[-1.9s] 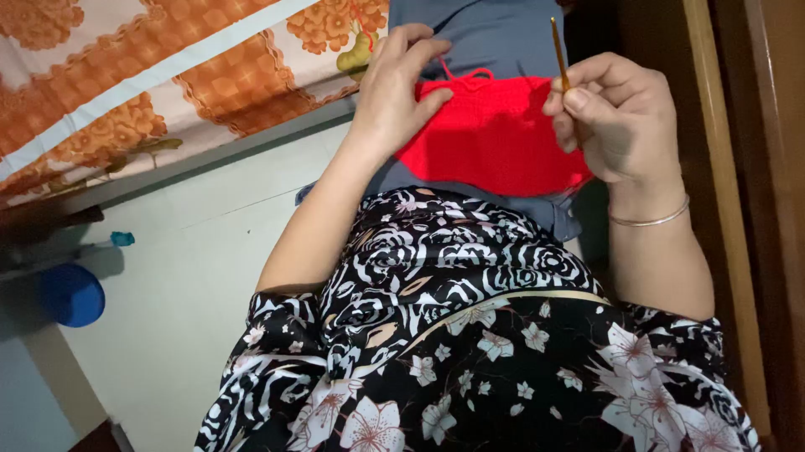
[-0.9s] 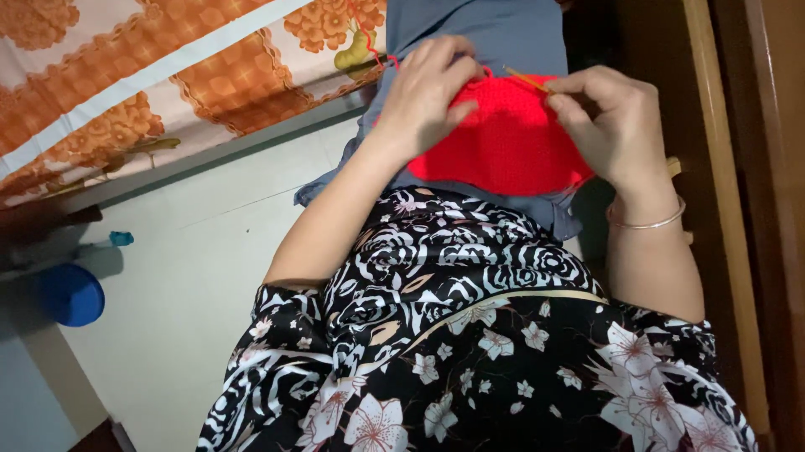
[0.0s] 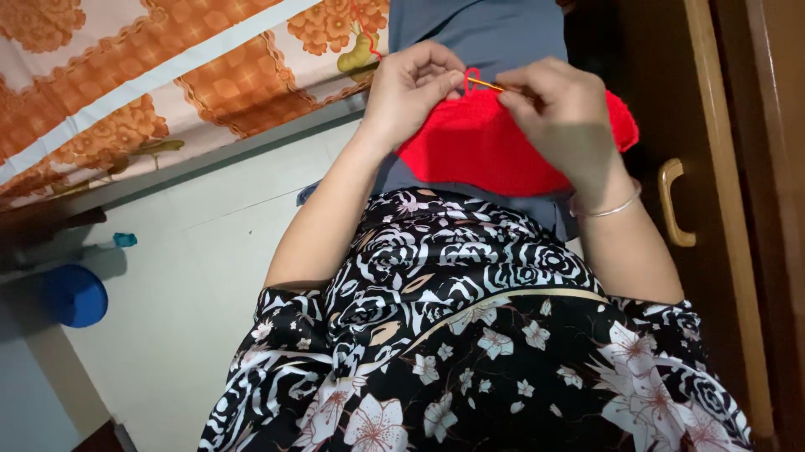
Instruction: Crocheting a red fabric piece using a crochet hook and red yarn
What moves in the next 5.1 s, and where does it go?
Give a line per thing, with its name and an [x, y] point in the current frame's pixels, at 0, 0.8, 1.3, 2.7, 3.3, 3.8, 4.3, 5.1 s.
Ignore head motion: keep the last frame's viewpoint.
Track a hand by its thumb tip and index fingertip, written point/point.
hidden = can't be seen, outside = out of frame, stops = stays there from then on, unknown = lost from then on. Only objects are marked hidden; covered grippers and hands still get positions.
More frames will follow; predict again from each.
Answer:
gold crochet hook: [518, 94] [523, 78] [516, 81] [520, 75] [505, 103] [542, 108] [561, 121] [517, 129]
red crocheted fabric piece: [506, 143] [496, 136] [492, 141] [486, 135] [492, 153] [488, 164] [484, 152] [472, 157]
red yarn strand: [468, 73] [444, 88] [423, 86] [406, 81] [418, 50] [429, 85] [441, 110] [409, 89]
left hand: [456, 80]/[460, 72] [429, 63]/[445, 62] [407, 88]/[411, 88] [374, 90]/[392, 96] [400, 34]/outside [423, 124]/[444, 72] [457, 226]/[458, 113] [440, 123]/[424, 63]
right hand: [509, 96]/[504, 81] [498, 77]/[481, 65] [482, 81]/[474, 66] [485, 79]/[472, 72] [474, 114]/[461, 108] [514, 111]/[499, 109] [526, 121]/[510, 114] [471, 121]/[466, 111]

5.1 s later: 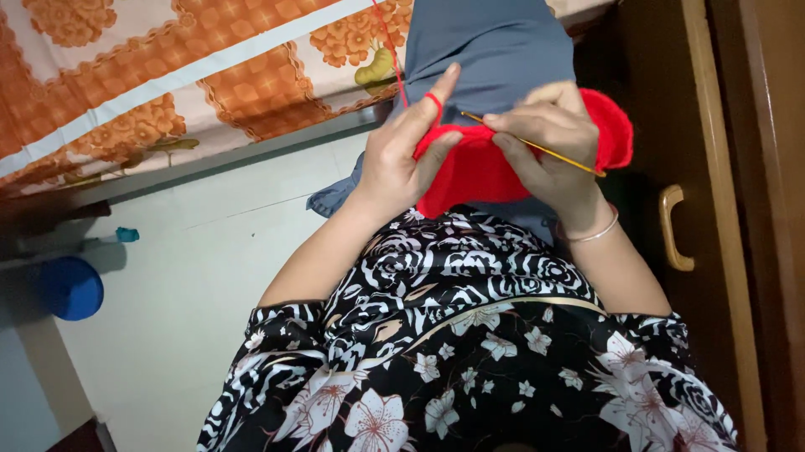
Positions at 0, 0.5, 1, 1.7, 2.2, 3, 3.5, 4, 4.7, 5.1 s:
gold crochet hook: [533, 144] [529, 147] [531, 156] [550, 167] [551, 133] [549, 141] [548, 151] [552, 141] [552, 147] [564, 124]
red crocheted fabric piece: [493, 166] [496, 166] [499, 177] [502, 182] [499, 167] [495, 181] [496, 190] [495, 185] [494, 192] [499, 180]
red yarn strand: [434, 102] [401, 66] [394, 85] [444, 103] [431, 67] [430, 71] [394, 98] [428, 97] [432, 112] [451, 124]
left hand: [460, 135]/[450, 78] [413, 92]/[398, 32] [436, 167]/[445, 165] [440, 117]/[462, 93] [469, 147]/[435, 41] [456, 130]/[444, 57] [435, 153]/[454, 167] [413, 95]/[426, 83] [420, 85]/[428, 37] [440, 123]/[447, 141]
right hand: [490, 135]/[486, 125] [487, 134]/[481, 131] [489, 144]/[482, 143] [507, 158]/[496, 159] [513, 130]/[503, 116] [507, 141]/[499, 133] [508, 146]/[491, 150] [517, 151]/[505, 144] [515, 159]/[501, 153] [531, 132]/[515, 132]

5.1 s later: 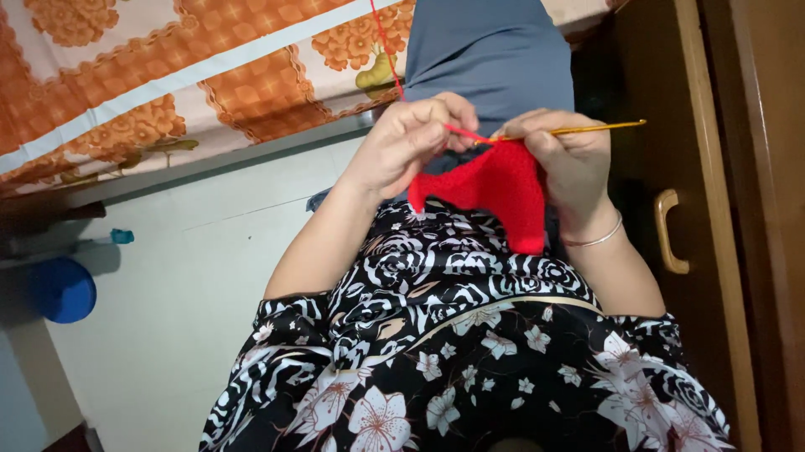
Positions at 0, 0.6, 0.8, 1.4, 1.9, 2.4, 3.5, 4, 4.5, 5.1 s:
gold crochet hook: [562, 131] [578, 125] [577, 115] [566, 133] [579, 115] [574, 101] [573, 157] [549, 172] [591, 161] [583, 116]
red crocheted fabric piece: [498, 185] [495, 163] [491, 154] [486, 164] [490, 176] [489, 179] [492, 168] [489, 163] [486, 171] [486, 170]
red yarn strand: [453, 129] [470, 97] [466, 79] [464, 89] [474, 97] [474, 105] [480, 101] [461, 95] [459, 92] [467, 96]
left hand: [442, 128]/[448, 146] [470, 143]/[488, 91] [468, 124]/[478, 76] [473, 137]/[479, 83] [473, 143]/[491, 95] [469, 143]/[492, 105] [477, 135]/[491, 93] [485, 136]/[481, 81] [470, 129]/[479, 94] [471, 127]/[485, 97]
right hand: [530, 138]/[514, 138] [538, 122]/[527, 112] [534, 107]/[523, 95] [532, 121]/[532, 118] [537, 123]/[541, 116] [540, 121]/[534, 117] [497, 137]/[506, 133] [506, 124]/[504, 122] [534, 147]/[534, 143] [551, 121]/[549, 117]

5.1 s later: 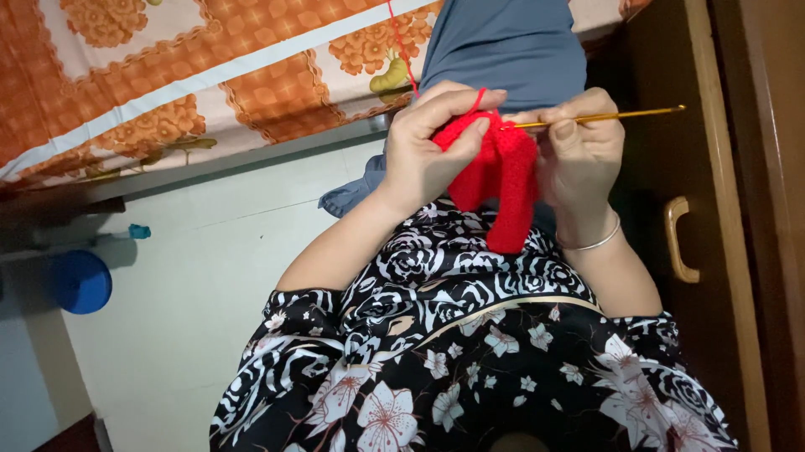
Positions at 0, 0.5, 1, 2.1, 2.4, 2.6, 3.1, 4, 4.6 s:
gold crochet hook: [592, 118] [594, 129] [593, 144] [610, 142] [613, 144] [609, 142] [608, 139] [598, 140] [597, 142]
red yarn strand: [479, 97] [487, 98] [487, 97] [485, 100] [480, 101] [479, 98] [477, 99] [475, 102] [474, 113]
left hand: [482, 127]/[496, 98] [500, 132]/[506, 97] [503, 129]/[503, 87] [500, 136]/[505, 99] [500, 133]/[504, 100] [503, 131]/[500, 93] [504, 135]/[498, 95] [499, 140]/[487, 112] [500, 149]/[488, 123]
right hand: [561, 122]/[559, 119] [557, 126]/[551, 120] [532, 133]/[554, 129] [563, 137]/[572, 136] [564, 135]/[574, 136] [568, 134]/[577, 137] [570, 134]/[580, 132] [556, 136]/[577, 127] [555, 136]/[562, 129]

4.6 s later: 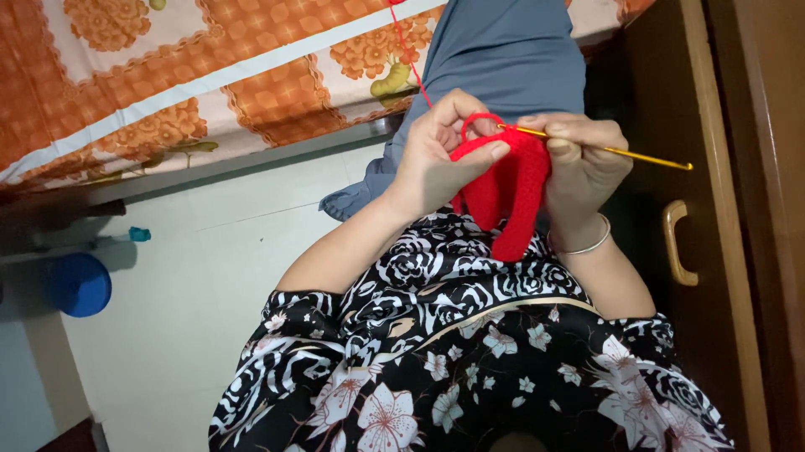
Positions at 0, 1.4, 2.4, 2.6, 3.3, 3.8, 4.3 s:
gold crochet hook: [595, 146] [596, 132] [583, 165] [584, 158] [598, 152] [597, 134] [578, 126]
red yarn strand: [473, 117] [426, 98] [421, 82] [420, 82] [466, 93] [464, 91] [477, 88]
left hand: [499, 153]/[487, 127] [509, 158]/[495, 147] [502, 134]/[495, 134] [501, 135]/[493, 128] [442, 116]/[487, 68] [483, 142]/[490, 66] [493, 146]/[510, 82]
right hand: [554, 140]/[560, 134] [566, 140]/[559, 138] [537, 139]/[532, 142] [537, 133]/[523, 135] [554, 146]/[551, 136] [565, 133]/[557, 125] [556, 130]/[545, 129]

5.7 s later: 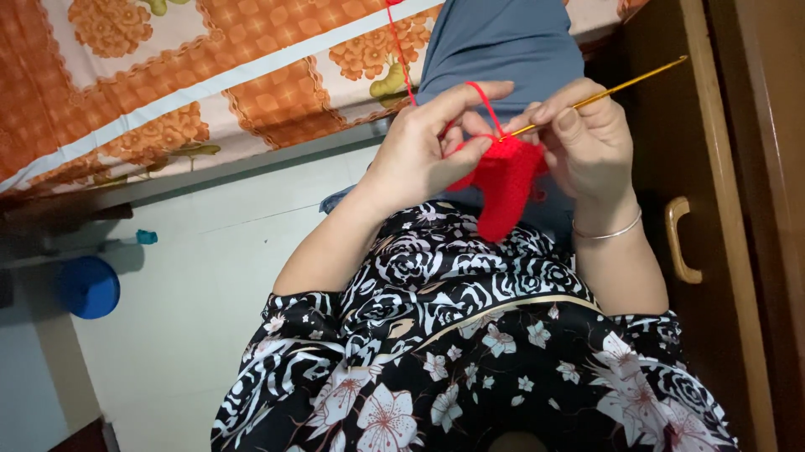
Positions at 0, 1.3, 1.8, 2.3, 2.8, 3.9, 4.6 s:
gold crochet hook: [591, 99] [596, 128] [546, 175] [581, 180] [588, 133] [568, 107] [583, 144]
red crocheted fabric piece: [503, 181] [497, 167] [498, 164] [495, 171] [506, 167] [497, 160] [487, 172]
left hand: [483, 145]/[506, 92] [474, 139]/[504, 83] [490, 134]/[495, 78] [486, 124]/[495, 93] [492, 129]/[504, 95] [498, 127]/[497, 79] [489, 139]/[497, 74]
right hand: [568, 116]/[547, 118] [531, 135]/[525, 126] [516, 130]/[509, 125] [538, 163]/[514, 152] [561, 130]/[543, 126] [558, 106]/[555, 87] [525, 128]/[531, 132]

